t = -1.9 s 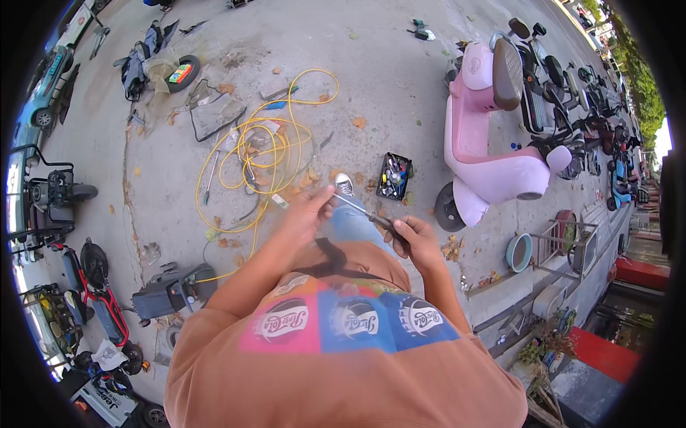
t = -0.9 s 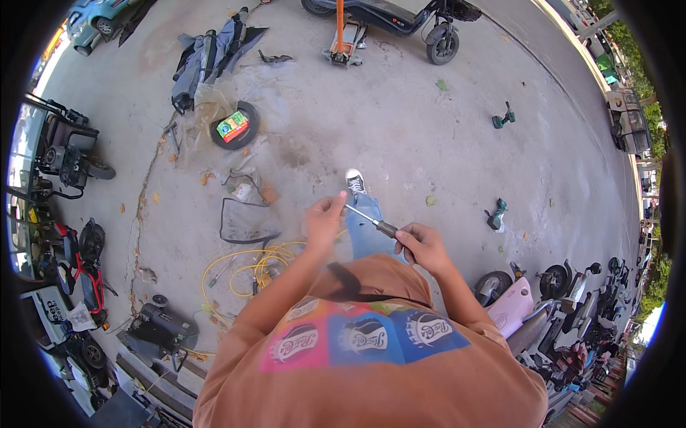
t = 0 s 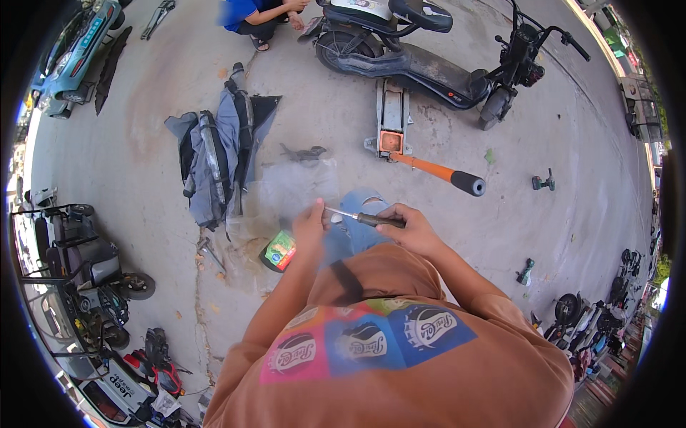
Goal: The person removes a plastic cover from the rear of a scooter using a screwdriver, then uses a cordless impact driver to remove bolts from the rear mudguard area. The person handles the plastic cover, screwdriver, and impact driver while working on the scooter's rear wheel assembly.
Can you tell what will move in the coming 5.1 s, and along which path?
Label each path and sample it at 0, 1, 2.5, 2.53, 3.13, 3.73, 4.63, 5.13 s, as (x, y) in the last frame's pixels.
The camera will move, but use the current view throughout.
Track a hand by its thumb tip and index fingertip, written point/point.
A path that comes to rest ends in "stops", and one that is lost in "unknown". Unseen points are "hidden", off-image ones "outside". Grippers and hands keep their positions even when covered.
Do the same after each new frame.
dark-handled screwdriver: (363, 218) (356, 61) (363, 90) (363, 90) (364, 93) (354, 63) (359, 67) (363, 68)
left hand: (321, 200)/(327, 207) (329, 71)/(329, 76) (341, 66)/(339, 68) (341, 66)/(340, 68) (344, 68)/(341, 69) stops
right hand: (381, 227)/(382, 218) (364, 61)/(369, 60) (372, 77)/(370, 84) (372, 77)/(370, 83) (372, 81)/(370, 86) (353, 65)/(355, 63) (361, 67)/(364, 67) (369, 64)/(373, 67)

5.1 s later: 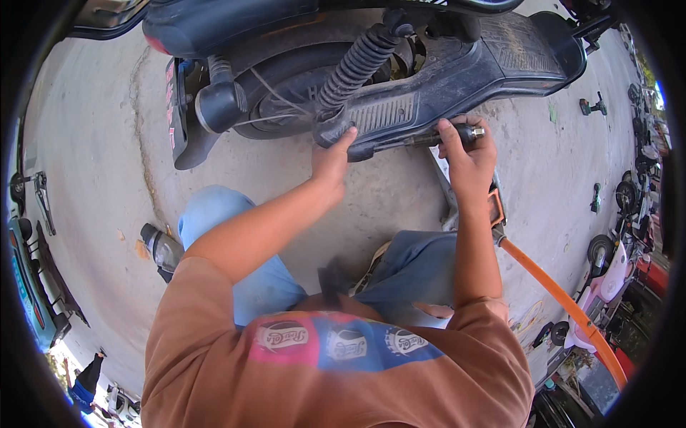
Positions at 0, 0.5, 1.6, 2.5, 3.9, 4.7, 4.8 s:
dark-handled screwdriver: (427, 139) (421, 159) (371, 100) (376, 102) (359, 85) (308, 88) (305, 81)
left hand: (355, 130)/(343, 132) (377, 149)/(358, 151) (376, 154)/(363, 154) (370, 152)/(357, 154) (324, 143)/(314, 146) (316, 121)/(312, 112) (316, 118)/(312, 103)
right hand: (443, 121)/(452, 123) (441, 112)/(440, 124) (388, 103)/(383, 82) (393, 104)/(398, 96) (341, 89)/(361, 74) (331, 106)/(342, 78) (330, 101)/(342, 74)

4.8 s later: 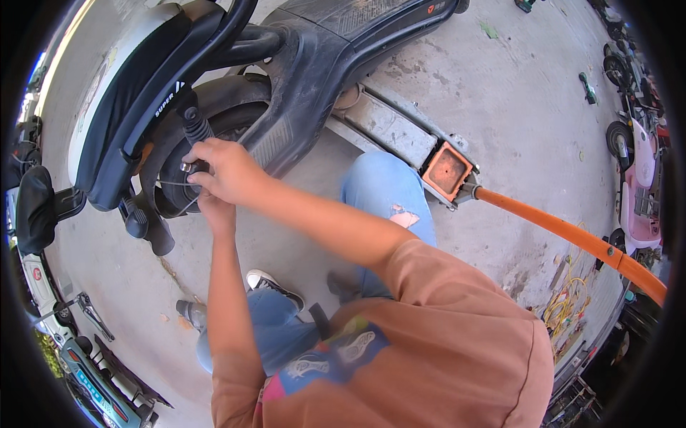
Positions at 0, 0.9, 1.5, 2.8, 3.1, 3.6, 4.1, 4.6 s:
dark-handled screwdriver: (193, 168) (209, 144) (200, 162) (202, 165) (202, 166) (213, 167) (242, 149) (230, 155)
left hand: (230, 179)/(223, 170) (241, 164)/(234, 160) (235, 171)/(230, 163) (241, 173)/(237, 169) (245, 170)/(242, 171) (244, 194)/(246, 192) (271, 188)/(278, 175) (274, 181)/(279, 168)
right hand: (195, 182)/(191, 161) (205, 163)/(201, 138) (199, 180)/(189, 160) (193, 185)/(178, 164) (194, 184)/(184, 176) (209, 155)/(196, 140) (235, 142)/(243, 131) (222, 139)/(215, 150)

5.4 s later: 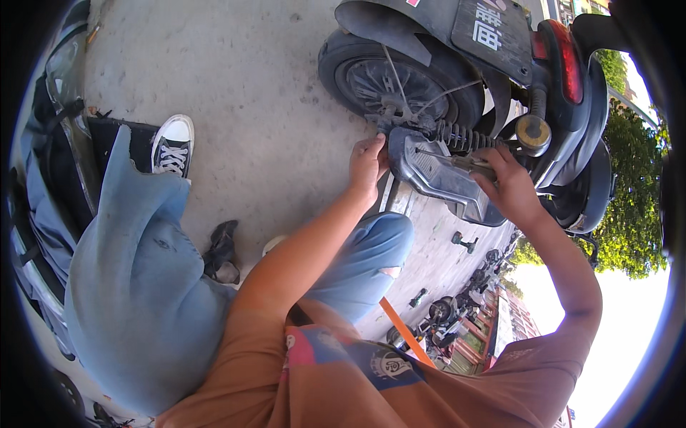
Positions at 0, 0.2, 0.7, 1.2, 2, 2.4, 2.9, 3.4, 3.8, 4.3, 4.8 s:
left hand: (386, 137)/(388, 139) (376, 124)/(380, 125) (379, 123)/(381, 129) (377, 128)/(382, 142) (378, 130)/(384, 143) (378, 128)/(382, 143) (376, 127)/(384, 138) (371, 130)/(379, 144) (345, 137)/(354, 145) (354, 126)/(359, 131) (372, 126)/(375, 136)
right hand: (478, 172)/(481, 157) (476, 177)/(479, 164) (472, 179)/(479, 164) (476, 172)/(474, 161) (472, 181)/(472, 169) (467, 160)/(473, 167) (482, 170)/(471, 160) (475, 155)/(476, 156) (477, 167)/(481, 163) (476, 168)/(477, 154) (485, 156)/(486, 159)

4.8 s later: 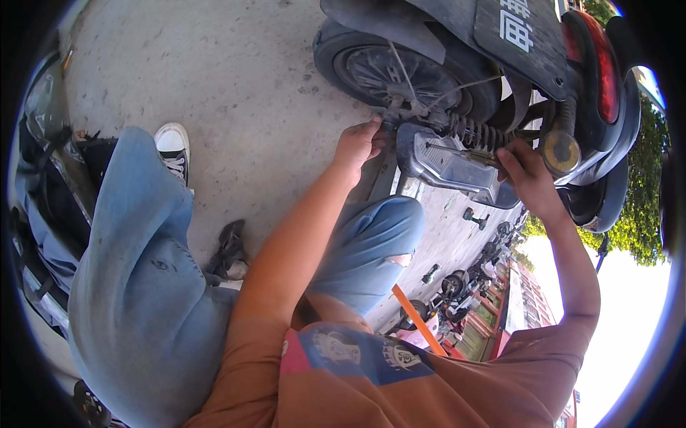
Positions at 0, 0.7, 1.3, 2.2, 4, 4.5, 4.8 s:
right hand: (501, 155)/(502, 157) (492, 173)/(491, 170) (496, 180)/(487, 171) (490, 174)/(488, 165) (493, 184)/(488, 167) (482, 181)/(496, 171) (482, 175)/(497, 172)

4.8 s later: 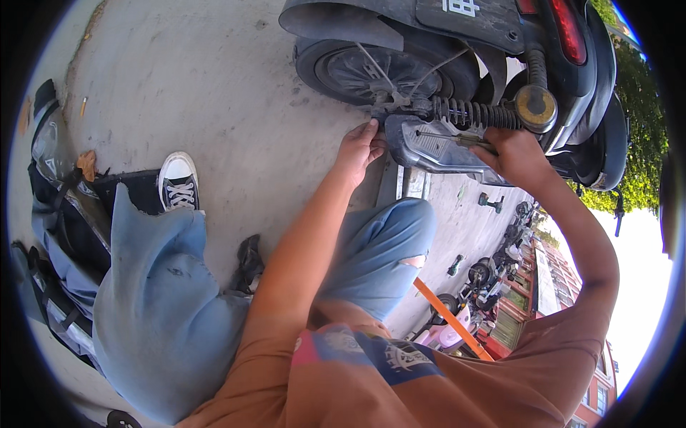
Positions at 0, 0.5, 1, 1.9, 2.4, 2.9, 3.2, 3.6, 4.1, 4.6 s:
dark-handled screwdriver: (466, 141) (465, 161) (443, 176) (420, 159) (338, 390) (161, 255) (147, 253) (117, 286) (99, 354) hidden
grey fabric canopy with clear panels: (56, 235) (56, 235) (56, 235) (56, 235) (56, 235) (56, 235) (156, 362) (137, 367) (119, 375) (97, 303)
left hand: (373, 120)/(381, 127) (375, 118)/(384, 129) (370, 114)/(379, 124) (351, 116)/(346, 122) (355, 116)/(353, 119) (367, 90)/(364, 92) (377, 84)/(373, 84) (376, 88)/(373, 87) (388, 84)/(382, 87) (195, 340)/(195, 309)
right hand: (476, 151)/(491, 145) (470, 170)/(477, 185) (442, 188)/(452, 191) (414, 176)/(421, 169) (323, 385)/(329, 387) (134, 246)/(155, 241) (134, 245)/(172, 262) (107, 281)/(117, 290) (89, 345)/(97, 355) (31, 240)/(28, 241)

